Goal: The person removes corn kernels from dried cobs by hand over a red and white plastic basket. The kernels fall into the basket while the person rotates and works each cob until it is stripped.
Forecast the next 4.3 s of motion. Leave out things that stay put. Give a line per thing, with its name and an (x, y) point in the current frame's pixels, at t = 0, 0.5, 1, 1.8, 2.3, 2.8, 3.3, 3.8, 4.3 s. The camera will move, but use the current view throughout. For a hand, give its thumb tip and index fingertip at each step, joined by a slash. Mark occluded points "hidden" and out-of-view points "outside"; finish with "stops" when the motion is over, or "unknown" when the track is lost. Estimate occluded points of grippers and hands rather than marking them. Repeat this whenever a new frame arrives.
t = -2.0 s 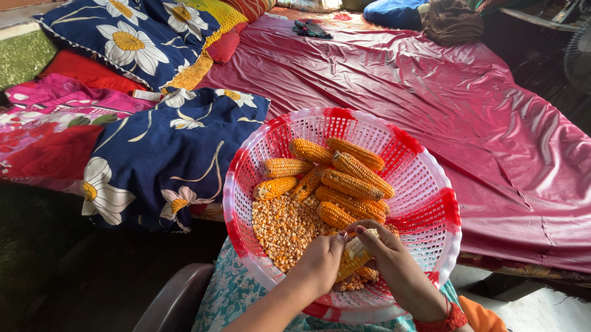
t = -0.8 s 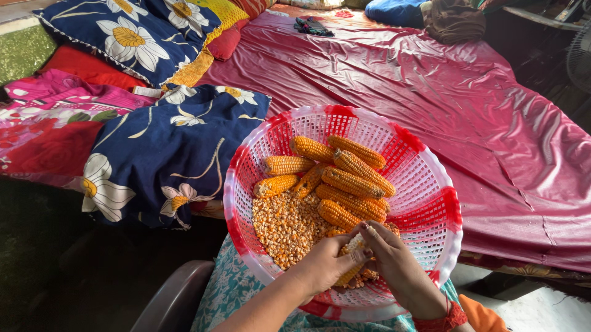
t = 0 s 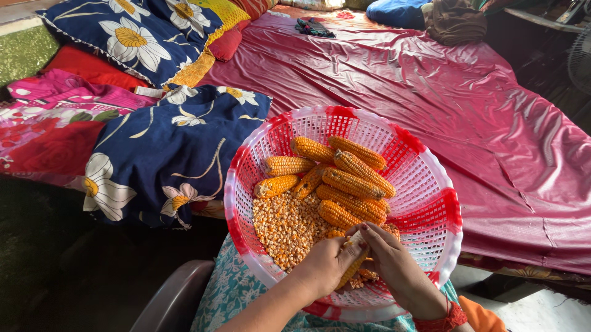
left hand: (362, 243)/(359, 255) (334, 236)/(352, 253) (355, 245)/(356, 255) (352, 237)/(348, 247) (336, 228)/(340, 244) (337, 232)/(340, 240) (335, 229)/(336, 247) (340, 230)/(344, 244) (345, 233)/(346, 244)
right hand: (370, 231)/(353, 230) (363, 236)/(344, 228) (361, 233)/(353, 238) (361, 232)/(356, 240) (351, 237)/(349, 241) (364, 230)/(353, 232) (365, 231)/(352, 239) (367, 229)/(351, 235) (369, 225)/(352, 234)

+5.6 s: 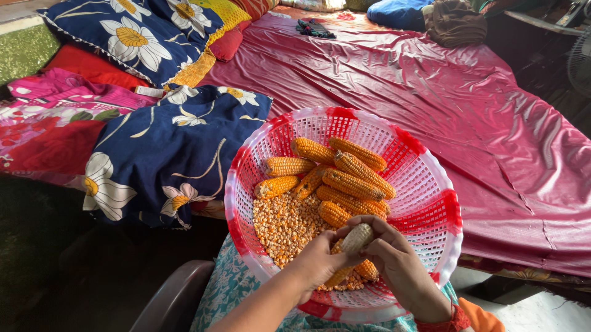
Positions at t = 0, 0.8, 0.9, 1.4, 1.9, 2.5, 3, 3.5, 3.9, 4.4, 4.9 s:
partly shelled corn cob with a bare white tip: (346, 252) (343, 249) (343, 248) (348, 249) (342, 243) (351, 247) (351, 244) stops
left hand: (363, 253)/(353, 237) (340, 229)/(350, 247) (342, 228)/(351, 249) (351, 236)/(355, 250) (340, 230)/(349, 241) (349, 243)/(355, 236) (344, 239)/(356, 225) (356, 255)/(361, 223) (357, 256)/(357, 229) (351, 259)/(350, 227) (355, 265)/(349, 229)
right hand: (366, 247)/(350, 222) (358, 242)/(354, 221) (358, 240)/(355, 220) (362, 237)/(359, 222) (361, 237)/(358, 223) (356, 245)/(353, 257) (358, 240)/(353, 245) (360, 244)/(355, 240) (361, 238)/(353, 241) (364, 236)/(356, 240) (355, 243)/(346, 236)

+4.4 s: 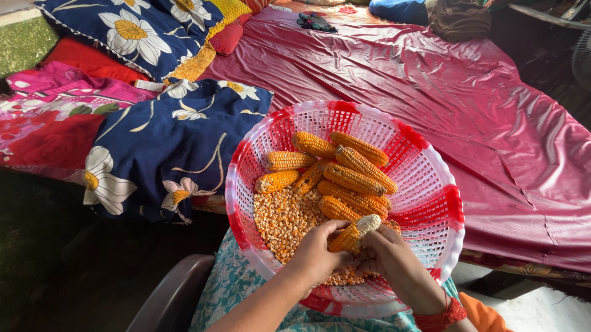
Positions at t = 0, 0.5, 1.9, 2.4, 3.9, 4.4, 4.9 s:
partly shelled corn cob with a bare white tip: (350, 237) (352, 240) (351, 241) (353, 243) (351, 243) (349, 240) (360, 244)
left hand: (354, 257)/(352, 225) (357, 264)/(352, 228) (357, 264)/(349, 227) (361, 265)/(349, 226) (362, 267)/(354, 236) (364, 256)/(352, 224) (364, 270)/(347, 227)
right hand: (367, 234)/(359, 239) (357, 241)/(348, 235) (368, 228)/(352, 233) (359, 231)/(350, 231) (354, 238)/(347, 228) (364, 236)/(348, 231) (370, 249)/(363, 259)

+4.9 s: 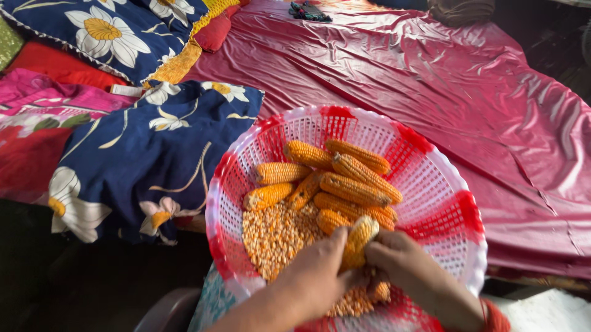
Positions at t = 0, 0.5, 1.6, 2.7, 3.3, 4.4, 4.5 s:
partly shelled corn cob with a bare white tip: (356, 247) (360, 248) (355, 258) (347, 241) stops
left hand: (362, 276)/(343, 230) (358, 280)/(347, 221) (344, 270)/(342, 238) (346, 255)/(338, 220) (348, 250)/(341, 217) stops
right hand: (368, 252)/(361, 262) (371, 254)/(359, 249) (371, 251)/(365, 253) (362, 234)/(348, 226) (363, 227)/(349, 228) (355, 232)/(339, 226) (361, 228)/(341, 224)

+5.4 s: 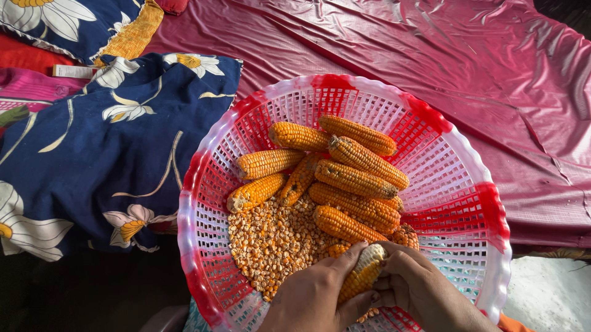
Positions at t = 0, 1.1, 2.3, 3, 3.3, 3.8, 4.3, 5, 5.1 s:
partly shelled corn cob with a bare white tip: (361, 276) (361, 268) (342, 266) (330, 265) (319, 257) (327, 266) (323, 271) (326, 277) (326, 272)
left hand: (371, 301)/(357, 238) (351, 265)/(356, 254) (358, 297)/(350, 249) (342, 274)/(331, 248) (320, 233)/(313, 245) (327, 242)/(315, 250) (320, 244)/(313, 239) (326, 246)/(320, 250) (324, 243)/(320, 245)
right hand: (386, 255)/(357, 247) (377, 261)/(357, 244) (355, 268)/(340, 250) (346, 250)/(348, 259) (336, 259)/(325, 241) (348, 246)/(336, 254) (340, 254)/(341, 270) (333, 261)/(330, 265) (337, 258)/(340, 268)

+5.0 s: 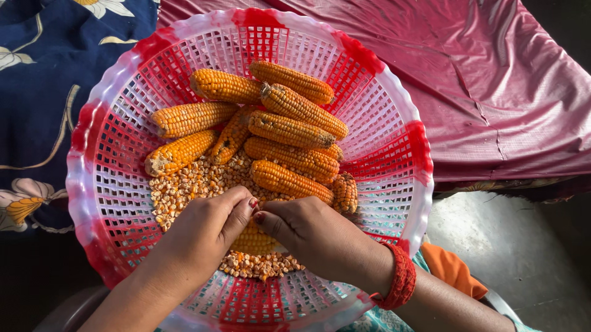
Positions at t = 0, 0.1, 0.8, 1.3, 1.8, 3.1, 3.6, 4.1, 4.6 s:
partly shelled corn cob with a bare white tip: (254, 237) (254, 231) (255, 236) (248, 225) (250, 229) (245, 232) (247, 237) (240, 226) (232, 218)
left hand: (253, 204)/(250, 209) (250, 201)/(249, 204) (256, 206)/(243, 214) (245, 194)/(241, 205) (242, 195)/(230, 215) (230, 189)/(232, 207) (238, 192)/(225, 222) (225, 184)/(230, 203) (212, 182)/(220, 196)
right hand: (258, 218)/(259, 224) (263, 215)/(271, 226) (255, 224)/(268, 235) (262, 224)/(257, 215) (266, 223)/(256, 218) (267, 219)/(248, 222) (259, 225)/(262, 239) (265, 216)/(245, 211) (274, 216)/(247, 201)

